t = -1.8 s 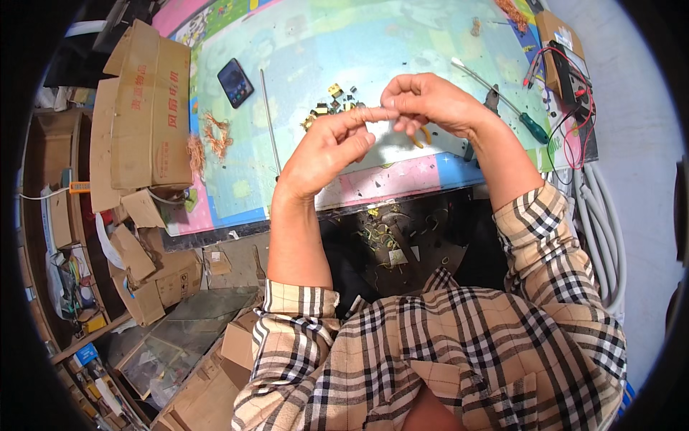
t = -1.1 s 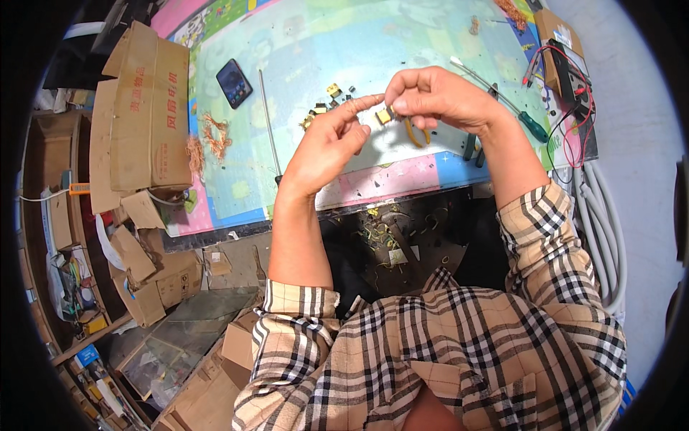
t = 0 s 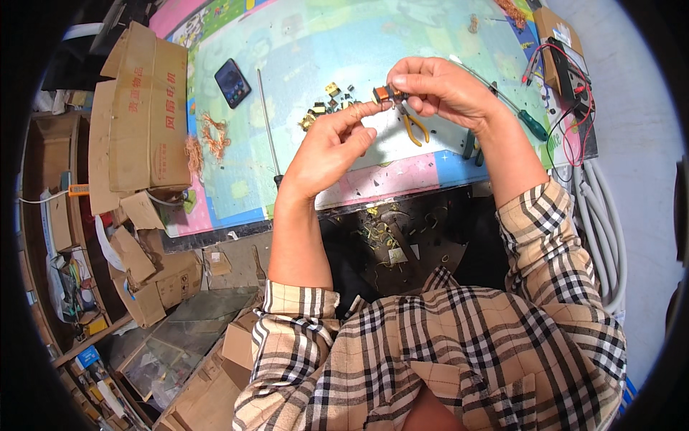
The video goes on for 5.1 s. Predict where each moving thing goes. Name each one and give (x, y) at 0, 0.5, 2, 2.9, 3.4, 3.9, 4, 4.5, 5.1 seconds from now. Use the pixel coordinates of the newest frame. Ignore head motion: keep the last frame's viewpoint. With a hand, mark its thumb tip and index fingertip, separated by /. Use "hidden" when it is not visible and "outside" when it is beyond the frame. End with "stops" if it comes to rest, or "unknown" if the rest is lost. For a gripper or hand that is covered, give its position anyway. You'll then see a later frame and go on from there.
small black transformer bobbin with copper winding and yellow tape: (384, 94) (394, 95) (384, 90) (380, 112) (384, 106) (382, 82) (383, 80) (380, 115) (385, 138)
left hand: (377, 134)/(384, 104) (378, 135)/(386, 109) (323, 101)/(327, 69) (360, 119)/(362, 90) (370, 124)/(372, 94) (369, 130)/(380, 120) (371, 134)/(385, 126) (361, 119)/(368, 99) (366, 122)/(376, 96)
right hand: (395, 82)/(390, 87) (390, 78)/(387, 88) (383, 99)/(374, 93) (396, 111)/(391, 106) (394, 118)/(388, 109) (393, 96)/(388, 83) (392, 93)/(389, 81) (391, 120)/(382, 108) (398, 136)/(395, 124)

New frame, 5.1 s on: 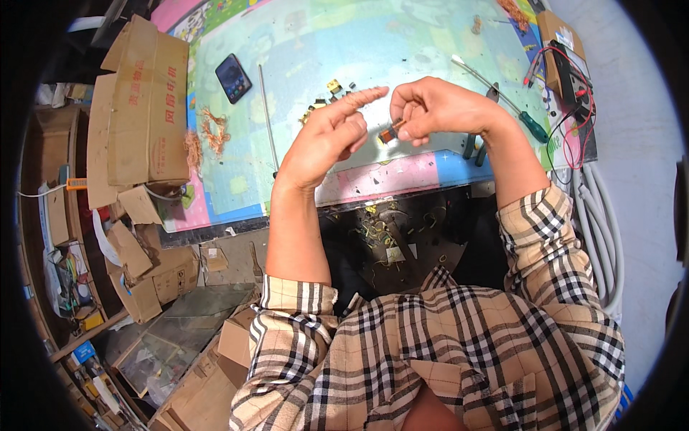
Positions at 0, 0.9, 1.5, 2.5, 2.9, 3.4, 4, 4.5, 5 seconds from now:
small black transformer bobbin with copper winding and yellow tape: (389, 135) (393, 131) (389, 94) (400, 78) (465, 30) (569, 84) (592, 88) (539, 82) (366, 100)
left hand: (370, 118)/(380, 93) (379, 130)/(390, 109) (383, 130)/(389, 96) (349, 103)/(357, 72) (329, 110)/(334, 86) (174, 156)/(206, 142) (182, 179)/(204, 166) (177, 191)/(190, 192) (357, 112)/(349, 71)
right hand: (401, 134)/(399, 121) (407, 123)/(403, 116) (403, 87)/(400, 86) (415, 69)/(405, 71) (474, 34)/(468, 36) (567, 68)/(568, 69) (589, 82)/(590, 81) (586, 64)/(583, 61) (379, 95)/(379, 88)

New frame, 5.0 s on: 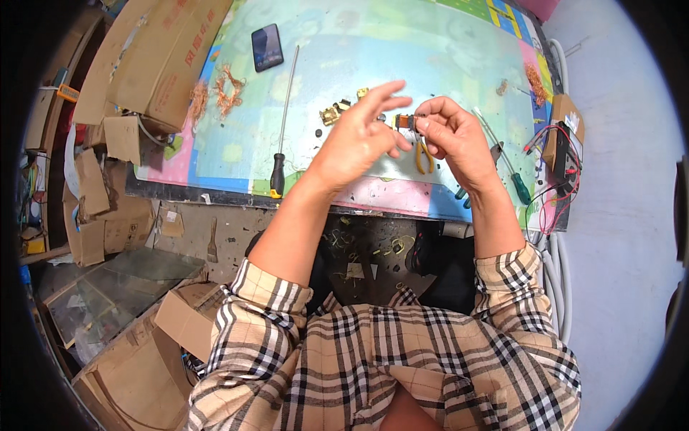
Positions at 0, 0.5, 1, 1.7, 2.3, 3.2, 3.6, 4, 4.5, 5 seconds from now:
small black transformer bobbin with copper winding and yellow tape: (405, 122) (406, 133) (407, 113) (397, 103) (393, 109) (402, 123) (425, 100) (408, 107) (405, 128) (404, 106)
left hand: (400, 130)/(401, 91) (395, 124)/(396, 127) (390, 122)/(386, 123) (392, 107)/(389, 106) (391, 116)/(393, 111) (397, 112)/(399, 114) (382, 124)/(380, 124) (401, 122)/(398, 88) (391, 119)/(395, 114) (396, 119)/(394, 123)
right hand: (420, 122)/(419, 116) (420, 134)/(417, 131) (419, 125)/(421, 112) (415, 122)/(411, 107) (411, 129)/(407, 118) (412, 120)/(411, 121) (440, 96)/(433, 102) (425, 106)/(418, 110) (421, 121)/(413, 126) (419, 113)/(415, 107)

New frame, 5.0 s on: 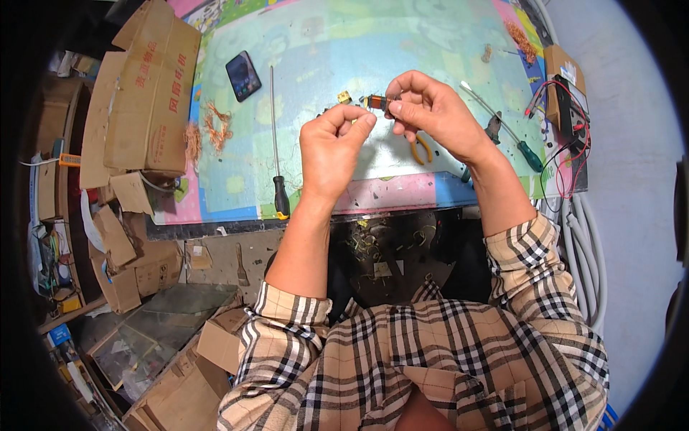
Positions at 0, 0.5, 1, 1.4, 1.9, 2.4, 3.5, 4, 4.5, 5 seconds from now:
small black transformer bobbin with copper winding and yellow tape: (376, 102) (374, 103) (377, 102) (383, 102) (384, 128) (391, 106) (414, 110) (399, 126) (399, 118) (406, 148)
left hand: (372, 118)/(372, 121) (369, 112)/(371, 114) (365, 106)/(366, 104) (368, 103)/(367, 104) (371, 116)/(371, 113) (377, 120)/(378, 122) (291, 98)/(290, 93) (390, 132)/(391, 129) stops
right hand: (391, 106)/(388, 100) (392, 105)/(387, 101) (383, 105)/(374, 115) (397, 93)/(378, 112) (390, 126)/(396, 138) (392, 112)/(397, 104) (419, 99)/(423, 118) (408, 121)/(411, 136) (407, 115)/(407, 129) (414, 133)/(417, 145)

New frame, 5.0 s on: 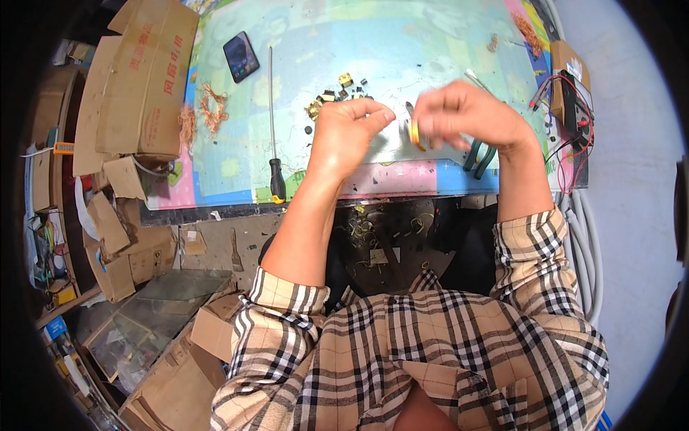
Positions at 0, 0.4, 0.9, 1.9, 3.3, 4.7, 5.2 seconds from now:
small black transformer bobbin with copper winding and yellow tape: (411, 131) (408, 151) (411, 103) (409, 85) (406, 76) (413, 123) (421, 82)
left hand: (394, 116)/(392, 116) (393, 117)/(391, 117) (385, 108)/(385, 111) (403, 130)/(403, 131) (363, 96)/(348, 78) (396, 122)/(397, 126) (338, 96)/(323, 78)
right hand: (421, 116)/(422, 129) (420, 142)/(424, 150) (419, 97)/(417, 111) (414, 93)/(413, 79) (415, 77)/(411, 85) (414, 120)/(425, 121) (430, 78)/(428, 91)

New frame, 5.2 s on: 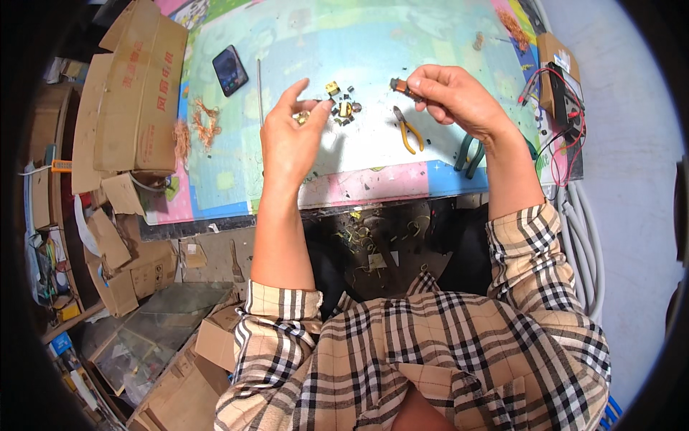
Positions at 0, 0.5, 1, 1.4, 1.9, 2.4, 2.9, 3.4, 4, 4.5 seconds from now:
small black transformer bobbin with copper winding and yellow tape: (402, 86) (382, 103) (387, 103) (389, 89) (395, 155) (404, 80) (381, 106) (388, 144) (395, 82) (385, 89)
left hand: (322, 106)/(306, 89) (383, 117)/(383, 109) (384, 118)/(387, 123) (377, 126)/(377, 131) (364, 121)/(366, 124) (322, 111)/(311, 101) (375, 119)/(377, 113) (370, 117)/(370, 121) (305, 106)/(304, 105) (333, 115)/(319, 83)
right hand: (411, 81)/(409, 94) (392, 98)/(390, 109) (395, 95)/(394, 111) (394, 102)/(399, 113) (402, 141)/(408, 145) (411, 74)/(413, 87) (391, 104)/(391, 117) (394, 124)/(400, 129) (403, 80)/(402, 92) (394, 83)/(391, 99)

